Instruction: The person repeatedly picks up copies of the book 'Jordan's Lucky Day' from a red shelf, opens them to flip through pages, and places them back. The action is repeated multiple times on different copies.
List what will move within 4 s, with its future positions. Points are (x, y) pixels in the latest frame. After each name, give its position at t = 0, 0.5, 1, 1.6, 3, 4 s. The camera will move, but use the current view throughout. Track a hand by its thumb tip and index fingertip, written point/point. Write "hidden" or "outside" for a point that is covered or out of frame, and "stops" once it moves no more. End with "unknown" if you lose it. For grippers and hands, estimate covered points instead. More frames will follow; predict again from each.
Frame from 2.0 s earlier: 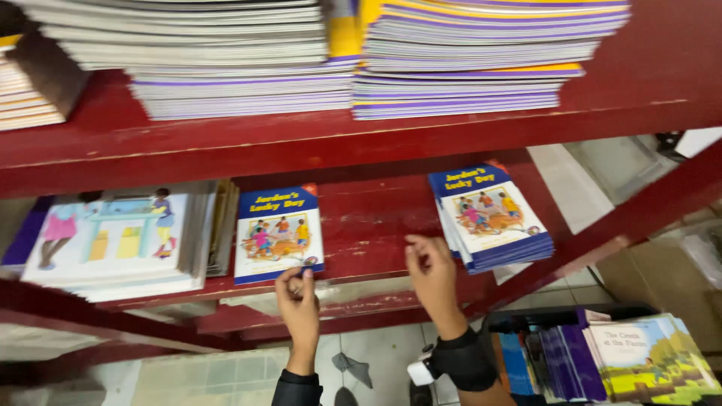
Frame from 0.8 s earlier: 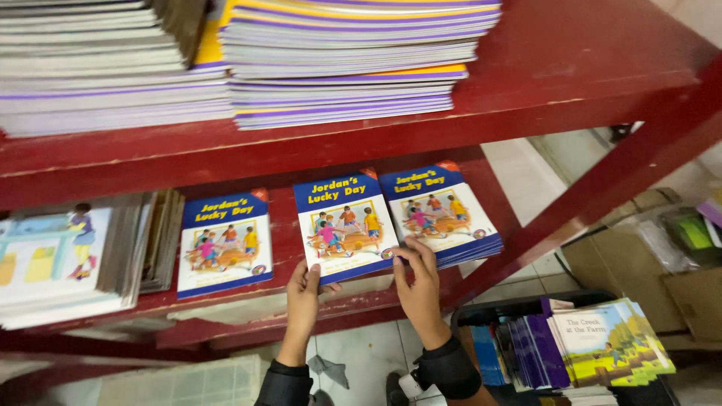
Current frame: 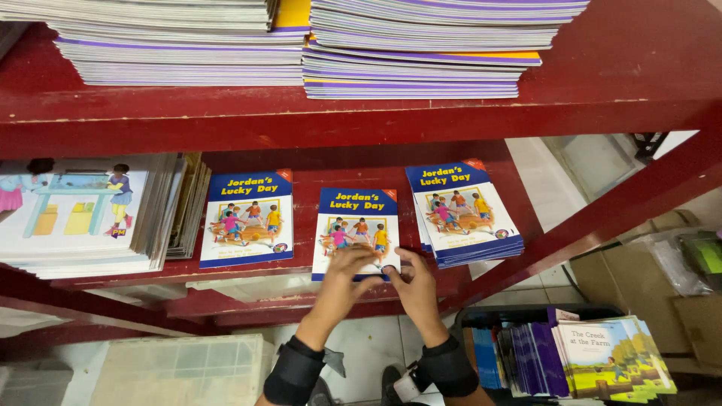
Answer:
blue Jordan's Lucky Day book: (357, 233) (358, 233) (359, 232) (359, 229) (314, 232) (302, 229)
left hand: (380, 283)/(376, 257) (390, 286)/(389, 262) (389, 278)/(390, 258) (389, 278)/(391, 257) (243, 277)/(232, 268) (274, 280)/(273, 261)
right hand: (388, 269)/(397, 250) (409, 257)/(429, 232) (408, 254)/(424, 230) (410, 252)/(421, 232) (397, 261)/(405, 243) (330, 276)/(336, 260)

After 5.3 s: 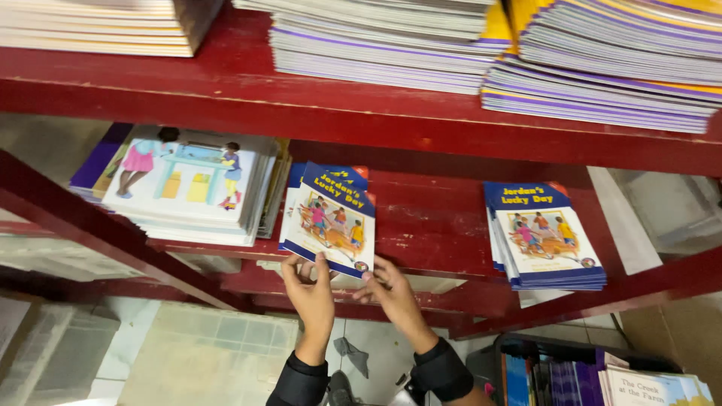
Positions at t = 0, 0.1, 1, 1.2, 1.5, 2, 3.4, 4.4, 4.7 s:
blue Jordan's Lucky Day book: (333, 219) (330, 217) (331, 208) (329, 207) (326, 201) stops
blue Jordan's Lucky Day book: (543, 230) (543, 230) (543, 230) (543, 230) (543, 230) (543, 230) (443, 220) (439, 235) (439, 235)
left hand: (321, 257)/(307, 254) (320, 257)/(305, 256) (292, 253)/(284, 232) (292, 256)/(279, 230) (333, 246)/(327, 234) (464, 243)/(457, 244) (395, 246)/(396, 249) (448, 288)/(451, 270) (449, 284)/(451, 268)
right hand: (369, 273)/(367, 256) (365, 269)/(366, 252) (365, 249)/(373, 228) (368, 248)/(382, 228) (412, 253)/(413, 240) (526, 258)/(527, 248) (474, 260)/(483, 248) (477, 272)/(472, 259) (480, 267)/(471, 259)

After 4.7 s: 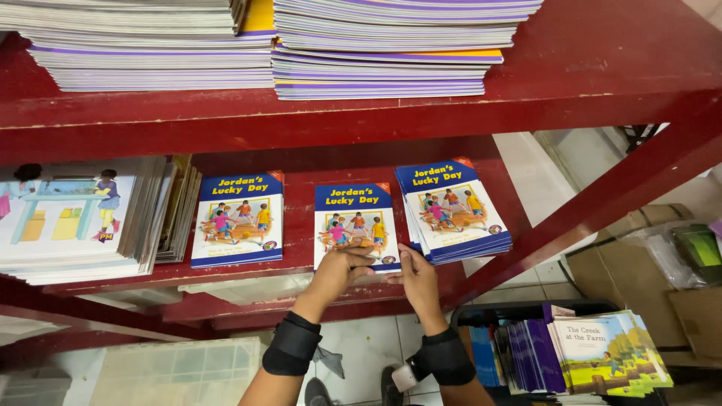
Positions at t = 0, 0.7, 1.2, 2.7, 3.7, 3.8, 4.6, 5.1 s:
blue Jordan's Lucky Day book: (357, 229) (355, 228) (315, 231) (290, 228) (297, 215) (284, 211) (247, 223) (249, 219)
left hand: (372, 275)/(374, 259) (344, 242)/(342, 234) (256, 270)/(208, 260) (253, 275)/(256, 257) (290, 264)/(284, 242) (278, 263)/(268, 241) (212, 268)/(207, 254) (212, 261)/(207, 255)
right hand: (403, 252)/(397, 246) (395, 259)/(398, 244) (395, 261)/(397, 246) (311, 279)/(313, 260) (318, 263)/(332, 236) (296, 276)/(300, 250) (288, 263)/(285, 247) (283, 262)/(280, 246)

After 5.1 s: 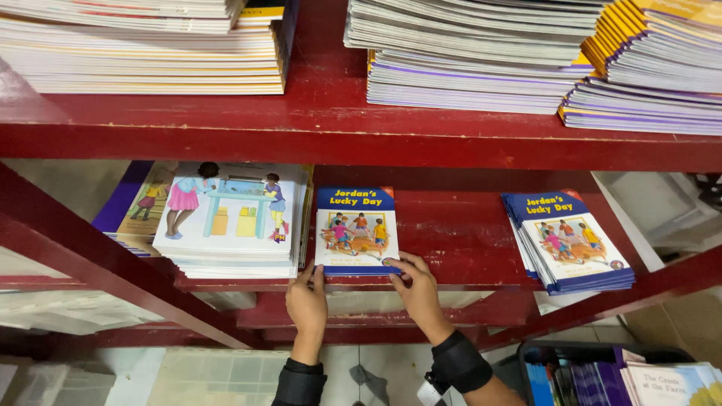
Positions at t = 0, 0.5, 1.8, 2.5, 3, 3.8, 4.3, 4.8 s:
blue Jordan's Lucky Day book: (567, 236) (567, 236) (559, 235) (473, 242) stops
left hand: (321, 268)/(312, 262) (344, 271)/(334, 264) (511, 256)/(505, 257) (425, 274)/(423, 272) (442, 275)/(435, 264) (491, 294)/(484, 274) stops
right hand: (391, 275)/(389, 260) (445, 272)/(445, 262) (574, 277)/(578, 268) (515, 284)/(513, 268) (498, 286)/(496, 270) (512, 278)/(496, 269) (521, 276)/(497, 269) (518, 276)/(497, 269)

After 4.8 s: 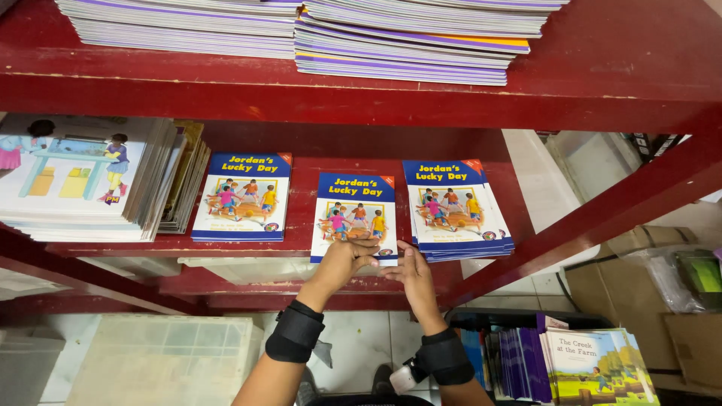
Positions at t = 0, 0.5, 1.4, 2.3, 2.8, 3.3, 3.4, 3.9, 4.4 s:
blue Jordan's Lucky Day book: (355, 219) (354, 220) (312, 218) (282, 216) (283, 217) (225, 197) (211, 202) (247, 203) (239, 202)
left hand: (378, 264)/(379, 248) (317, 227)/(316, 218) (243, 262)/(229, 248) (257, 266)/(252, 247) (289, 261)/(288, 239) (231, 246)/(221, 225) (217, 244)/(208, 231) (224, 241)/(219, 240) (208, 238)/(198, 230)
right hand: (409, 249)/(396, 242) (396, 258)/(397, 245) (398, 256)/(403, 243) (305, 262)/(308, 255) (337, 255)/(338, 247) (295, 262)/(297, 247) (290, 262)/(292, 246) (288, 240)/(299, 221) (283, 239)/(294, 222)

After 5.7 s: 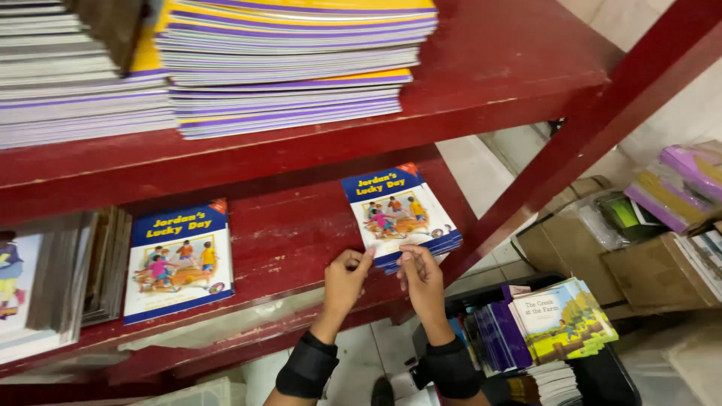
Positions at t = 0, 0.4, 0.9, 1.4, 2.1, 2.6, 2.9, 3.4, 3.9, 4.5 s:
blue Jordan's Lucky Day book: (397, 212) (386, 215) (399, 215) (363, 211) (301, 247) (312, 246) (311, 247) (311, 247) (284, 255) (267, 260)
left hand: (370, 252)/(367, 264) (353, 248)/(356, 262) (365, 251)/(366, 252) (331, 252)/(335, 249) (285, 283)/(274, 275) (338, 292)/(337, 271) (338, 291)/(336, 271) (334, 278)/(333, 266) (244, 288)/(225, 280) (206, 319)/(182, 317)
right hand: (406, 256)/(400, 249) (374, 277)/(367, 285) (362, 278)/(357, 289) (358, 284)/(351, 282) (348, 272)/(350, 260) (367, 266)/(360, 259) (371, 264)/(358, 259) (373, 262)/(360, 258) (357, 273)/(360, 259) (361, 270)/(364, 256)

